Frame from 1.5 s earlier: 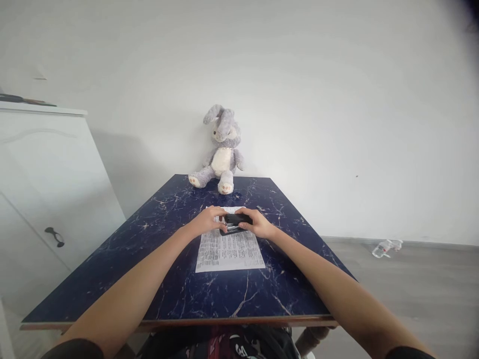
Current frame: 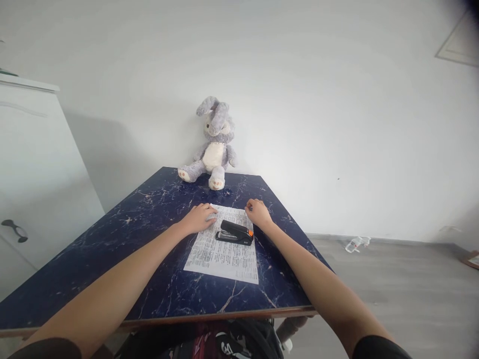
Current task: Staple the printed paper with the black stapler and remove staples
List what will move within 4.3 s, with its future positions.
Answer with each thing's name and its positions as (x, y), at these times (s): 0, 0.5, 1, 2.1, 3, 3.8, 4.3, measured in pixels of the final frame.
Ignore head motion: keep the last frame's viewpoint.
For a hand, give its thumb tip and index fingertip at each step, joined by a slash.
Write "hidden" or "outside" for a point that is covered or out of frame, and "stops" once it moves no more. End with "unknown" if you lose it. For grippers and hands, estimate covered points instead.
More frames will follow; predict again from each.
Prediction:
black stapler: (235, 233) (235, 233) (235, 233) (235, 233) (272, 212) (219, 212) (205, 205)
left hand: (216, 219)/(218, 215) (216, 220)/(216, 216) (218, 221)/(223, 217) (218, 221)/(223, 218) (218, 222)/(223, 218) (233, 212)/(229, 209) (214, 204)/(209, 203)
right hand: (247, 208)/(246, 208) (246, 208)/(245, 206) (240, 210)/(237, 207) (234, 206)/(230, 211) (265, 206)/(272, 208) (225, 197)/(224, 211) (224, 213)/(232, 203)

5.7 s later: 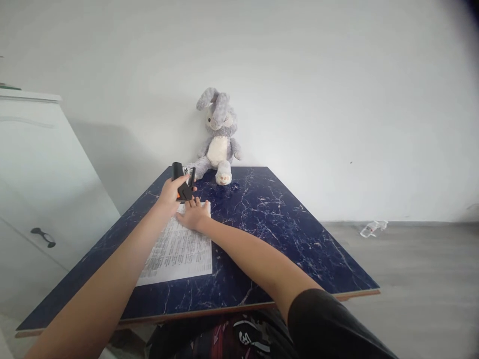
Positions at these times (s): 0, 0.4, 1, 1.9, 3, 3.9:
black stapler: (183, 184) (179, 194) (217, 215) (219, 223) (257, 196) (253, 202)
printed paper sheets: (180, 241) (178, 241) (230, 242) (233, 248) (233, 233) (228, 237)
left hand: (191, 176)/(191, 177) (188, 190)/(185, 190) (222, 215)/(217, 219) (211, 209)/(208, 205) (210, 203)/(209, 205) (228, 223)/(230, 215)
right hand: (176, 212)/(186, 199) (176, 212)/(183, 197) (237, 201)/(233, 196) (214, 227)/(223, 215) (257, 194)/(256, 193) (256, 202)/(250, 195)

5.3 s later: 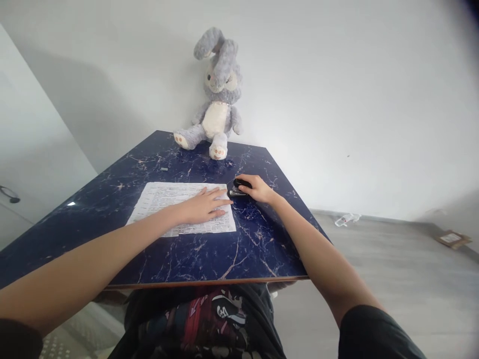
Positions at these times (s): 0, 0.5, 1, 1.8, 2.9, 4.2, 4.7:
black stapler: (242, 187) (239, 189) (238, 191) (240, 191) (240, 191) (248, 190) (217, 185)
left hand: (226, 213)/(233, 204) (224, 214)/(232, 201) (221, 214)/(229, 206) (226, 211)/(235, 201) (228, 210)/(237, 202) (226, 210)/(233, 200) (198, 170)/(204, 174)
right hand: (239, 187)/(233, 181) (230, 183)/(235, 188) (232, 183)/(237, 190) (232, 183)/(235, 189) (231, 185)/(234, 190) (252, 194)/(251, 189) (220, 193)/(225, 190)

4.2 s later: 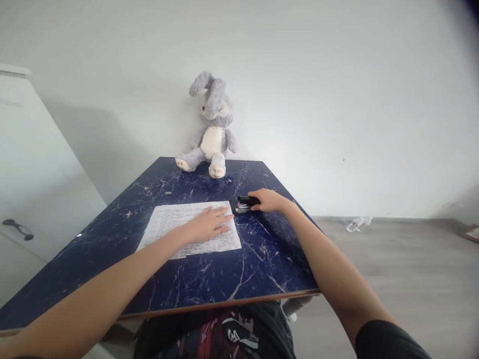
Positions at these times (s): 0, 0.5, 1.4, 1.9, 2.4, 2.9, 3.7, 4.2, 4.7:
black stapler: (249, 204) (219, 203) (219, 213) (219, 214) (219, 202) (224, 199) (226, 207) (226, 212) (223, 209)
left hand: (230, 227)/(236, 217) (200, 191)/(206, 194) (191, 187)/(204, 201) (184, 186)/(202, 200) (195, 190)/(203, 196) (198, 195)/(201, 194) (220, 206)/(216, 203) (221, 208)/(217, 205) (168, 198)/(172, 193)
right hand: (253, 208)/(252, 203) (222, 211)/(227, 208) (229, 211)/(222, 210) (227, 209)/(222, 205) (229, 205)/(219, 200) (231, 203)/(225, 196) (224, 209)/(219, 197) (226, 209)/(222, 209) (260, 189)/(261, 190)

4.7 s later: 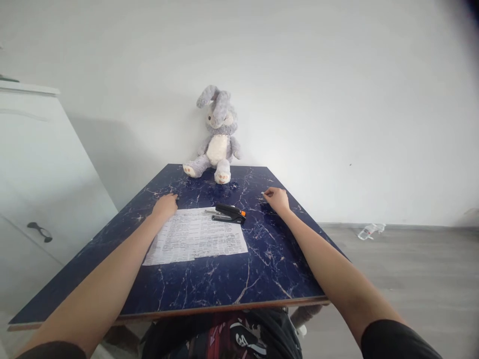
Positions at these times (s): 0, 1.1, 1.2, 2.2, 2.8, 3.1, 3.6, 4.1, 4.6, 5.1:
left hand: (175, 203)/(179, 199) (212, 203)/(210, 199) (213, 202)/(208, 200) (214, 212)/(213, 211) (211, 213)/(210, 212) (205, 212)/(207, 211) (215, 215)/(218, 213) (217, 220)/(221, 219) (216, 218)/(219, 220) (219, 219)/(221, 214)
right hand: (265, 195)/(265, 196) (257, 200)/(254, 201) (256, 200)/(254, 201) (256, 201)/(253, 202) (256, 201)/(253, 202) (248, 197)/(247, 200) (228, 218)/(226, 212) (226, 227)/(223, 218) stops

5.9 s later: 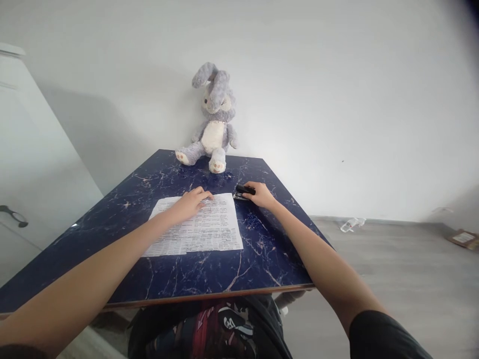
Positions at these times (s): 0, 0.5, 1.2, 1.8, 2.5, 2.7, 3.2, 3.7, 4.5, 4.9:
black stapler: (245, 192) (247, 201) (244, 203) (244, 206) (243, 205) (243, 206) (246, 204) (247, 204) (243, 201) (254, 199)
left hand: (205, 202)/(211, 201) (223, 217)/(232, 209) unknown
right hand: (245, 194)/(243, 190) (244, 203)/(242, 200) (234, 190)/(240, 204) (233, 194)/(237, 205) (233, 195)/(238, 205) (233, 196)/(238, 204) (230, 201)/(236, 204) (230, 202)/(235, 204) (235, 208)/(235, 200) (252, 203)/(254, 200)

